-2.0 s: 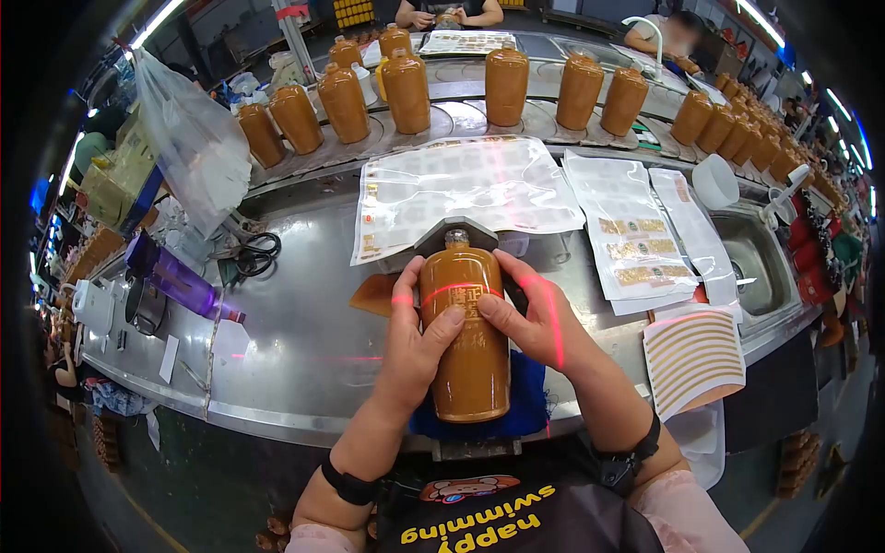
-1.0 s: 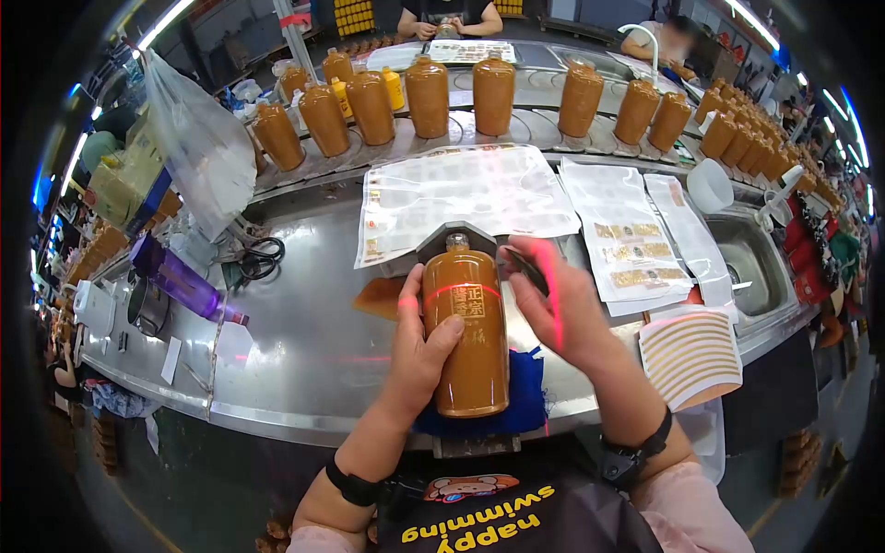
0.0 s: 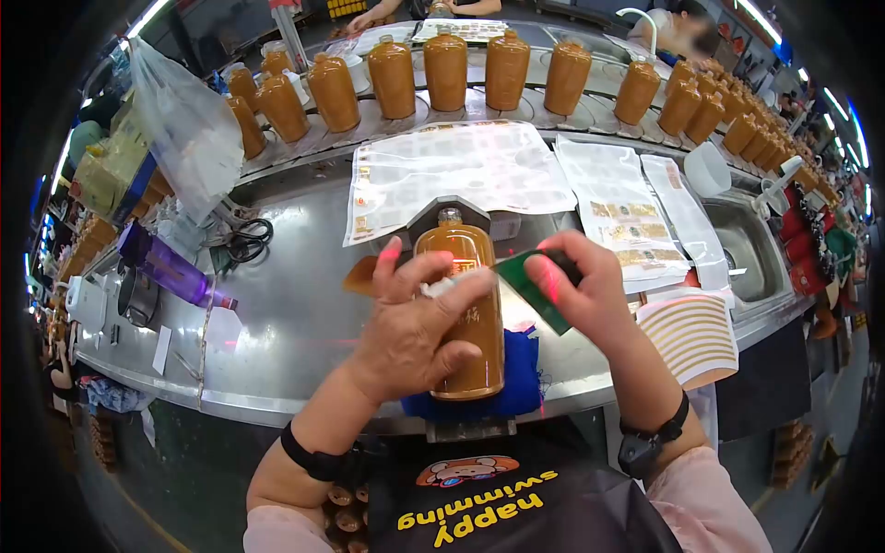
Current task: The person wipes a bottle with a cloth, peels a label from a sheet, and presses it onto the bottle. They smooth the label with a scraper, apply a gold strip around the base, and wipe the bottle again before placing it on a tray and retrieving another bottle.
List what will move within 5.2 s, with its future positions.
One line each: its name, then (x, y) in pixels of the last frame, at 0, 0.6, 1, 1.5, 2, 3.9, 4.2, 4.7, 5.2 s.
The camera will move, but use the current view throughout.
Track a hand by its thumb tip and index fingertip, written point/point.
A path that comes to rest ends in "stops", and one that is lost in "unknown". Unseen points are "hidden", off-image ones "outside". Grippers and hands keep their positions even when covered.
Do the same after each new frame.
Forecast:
brown ceramic bottle: (460, 310) (459, 310) (457, 306) (457, 304) (361, 403) hidden hidden hidden hidden
brown ceramic bottle: hidden hidden hidden (519, 64) hidden (449, 349) (462, 320) (461, 317) (461, 308)
green plastic scraper: (536, 286) (488, 257) (523, 335) hidden hidden (547, 302) (523, 302) (512, 296) (573, 217)
left hand: (487, 353)/(481, 275) (481, 403)/(417, 313) (487, 436)/(477, 359) (424, 224)/(445, 229) (354, 384)/(334, 366) (434, 443)/(388, 387) (475, 414)/(420, 331) (481, 404)/(426, 329) (358, 224)/(351, 230)
right hand: (526, 268)/(535, 259) (479, 272)/(481, 248) (518, 345)/(521, 324) (517, 64)/(519, 61) (494, 36)/(499, 30) (498, 204)/(477, 222) (498, 218)/(475, 241) (484, 209)/(453, 233) (518, 160)/(513, 158)

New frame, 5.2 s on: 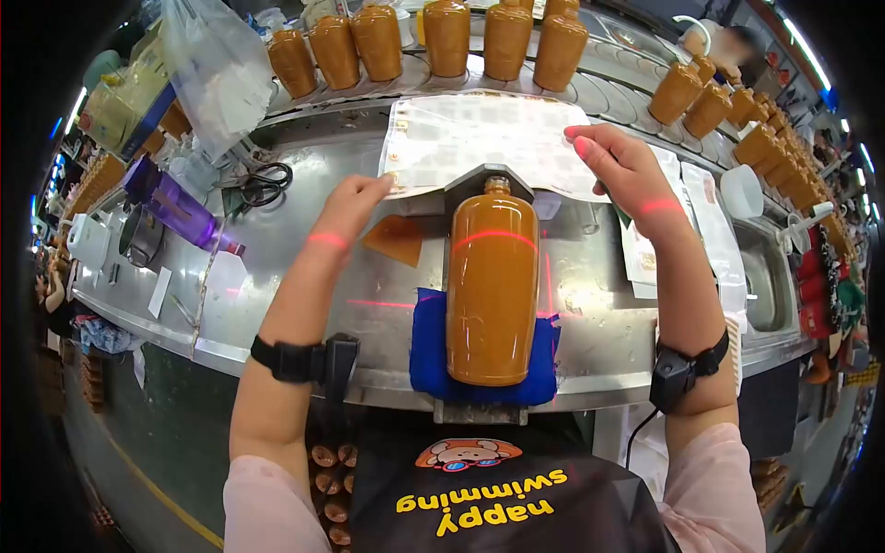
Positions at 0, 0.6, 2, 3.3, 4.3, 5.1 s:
green plastic scraper: (621, 212) hidden hidden (637, 132) hidden (723, 357)
translucent white cover sheet: (487, 140) (498, 134) (495, 116) (584, 101) (771, 356) hidden
left hand: (389, 179)/(379, 185) (402, 156)/(396, 142) (416, 141)/(434, 115) (435, 139)/(449, 121) (434, 264)/(446, 223) (501, 380)/(451, 283)
right hand: (576, 141)/(567, 138) (420, 167)/(436, 150) (493, 156)/(510, 149) (605, 78)/(588, 72) (797, 389)/(798, 365) (732, 346)/(728, 321)

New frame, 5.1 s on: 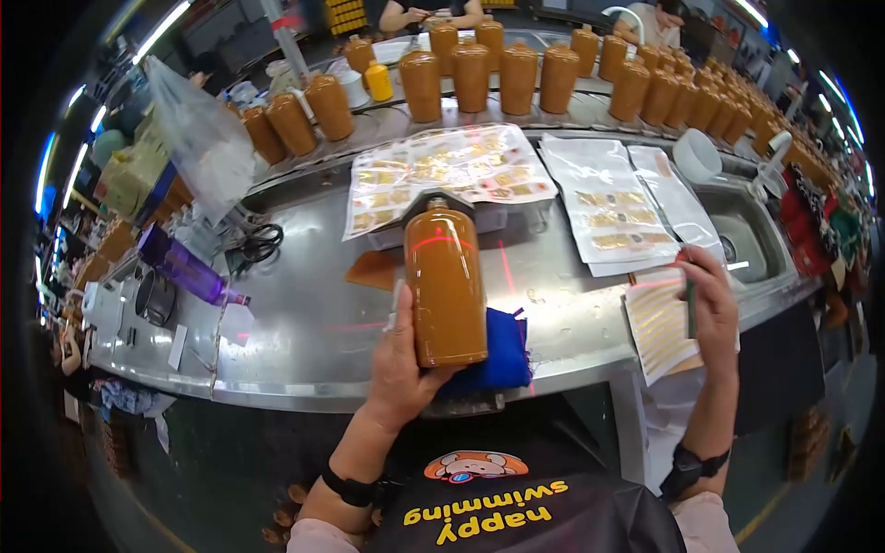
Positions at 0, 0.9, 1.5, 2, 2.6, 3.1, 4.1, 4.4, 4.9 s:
gold character decal label: hidden hidden hidden (601, 158) (564, 184) (489, 241) (446, 264) stops
left hand: (465, 362)/(404, 284) (456, 365)/(467, 319) (469, 359)/(401, 265) (466, 363)/(400, 277) (468, 373)/(405, 272) (474, 368)/(412, 269) (442, 281)/(399, 235) (442, 281)/(404, 233) (434, 280)/(404, 235)
right hand: (698, 292)/(682, 267) (510, 150)/(538, 152) (526, 145)/(546, 156) (615, 153)/(619, 157) (584, 176)/(590, 172) (511, 229)/(524, 220) (444, 236)/(453, 228) stops

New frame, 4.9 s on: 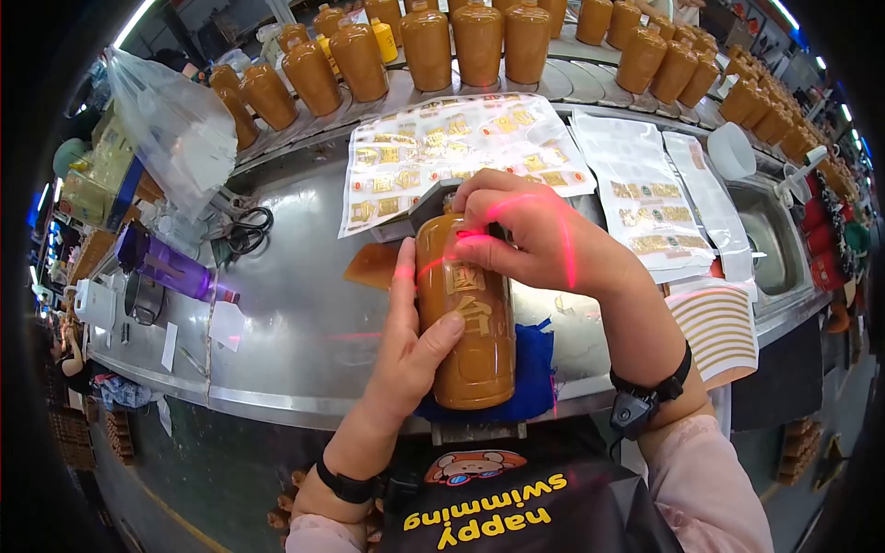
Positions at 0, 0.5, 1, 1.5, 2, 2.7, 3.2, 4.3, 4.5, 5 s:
brown ceramic bottle: (466, 310) (465, 310) (466, 310) (467, 308) (465, 309) (466, 308) (464, 305) (475, 309) (477, 307) (423, 329)
green plastic scraper: hidden hidden hidden (525, 290) (525, 297) (521, 301) (559, 253) (698, 191) hidden hidden
gold character decal label: hidden hidden hidden hidden hidden hidden hidden (626, 214) (676, 175) (669, 181)
right hand: (463, 253)/(480, 238) (464, 254)/(476, 235) (466, 246)/(475, 228) (495, 306)/(504, 232) (486, 324)/(508, 230) (481, 331)/(507, 233) (553, 220)/(535, 190) (663, 178)/(661, 177) (680, 153)/(684, 156) (676, 162)/(681, 165)

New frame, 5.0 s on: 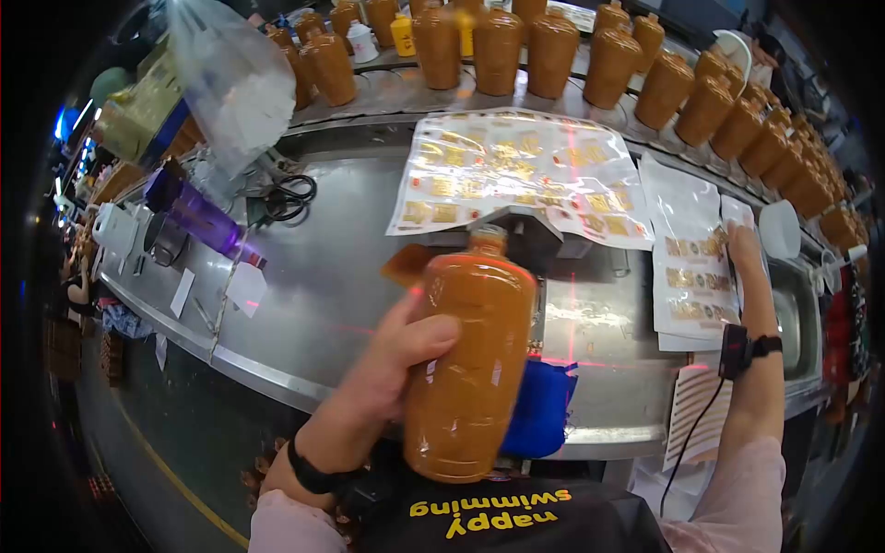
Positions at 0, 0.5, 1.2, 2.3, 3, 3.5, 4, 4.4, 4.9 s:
brown ceramic bottle: (467, 362) (263, 250) stops
brown ceramic bottle: hidden hidden hidden (442, 38) (472, 42) (351, 174) (320, 173) hidden hidden
brown ceramic bottle: hidden hidden hidden hidden hidden (379, 65) (379, 65) (502, 35) (555, 38)
gold character decal label: (715, 245) (581, 68) (498, 53) hidden hidden (741, 395) (751, 398) (763, 386) (759, 396)
left hand: (452, 323)/(471, 278) (266, 253)/(211, 235) (279, 246)/(251, 195) (406, 40)/(410, 42) outside/(429, 1) (246, 79)/(276, 75) (304, 119)/(281, 121) outside outside
right hand: (726, 228)/(730, 231) (576, 30)/(558, 9) (502, 40)/(512, 36) (757, 280)/(761, 277) (789, 365)/(788, 378) (783, 386)/(781, 392) (784, 392)/(783, 402) (787, 389)/(785, 401) (789, 401)/(784, 409)

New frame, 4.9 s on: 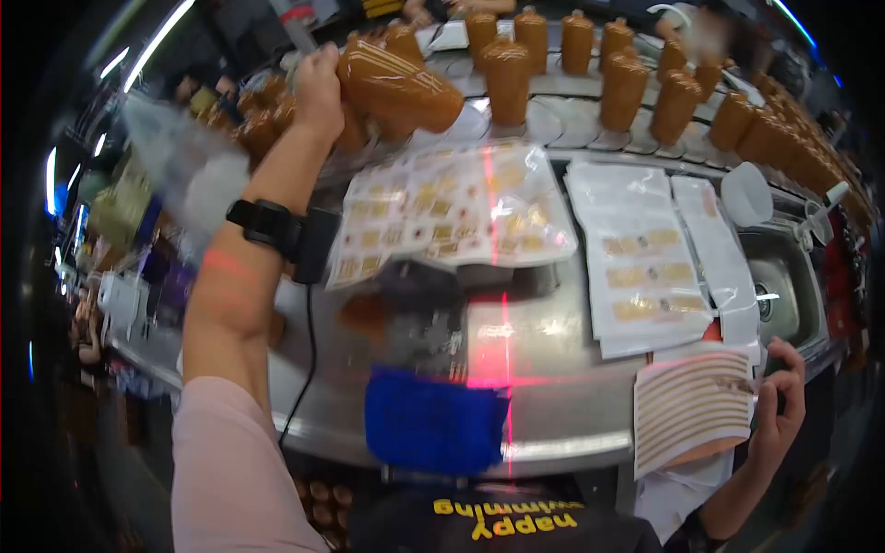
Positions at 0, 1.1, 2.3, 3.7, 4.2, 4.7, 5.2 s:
brown ceramic bottle: (398, 88) (365, 409) (385, 407) (410, 367) (400, 371) (382, 376) (382, 373)
green plastic scraper: hidden (699, 458) (690, 408) hidden (563, 314) (421, 301) (412, 298)
gold character decal label: (729, 384) (638, 457) (628, 415) (698, 244) (473, 350) (399, 357) (387, 353)
left hand: (334, 47)/(335, 51) (343, 241)/(382, 257) (348, 307)/(380, 283) (418, 438)/(362, 359) (421, 453)/(359, 357) (391, 378)/(368, 303) (376, 377)/(366, 306)
right hand: (767, 384)/(766, 393) (686, 451)/(692, 449) (672, 400)/(678, 397) (701, 227)/(709, 229) (497, 315)/(525, 305) (385, 311)/(405, 304) (381, 310)/(401, 301)

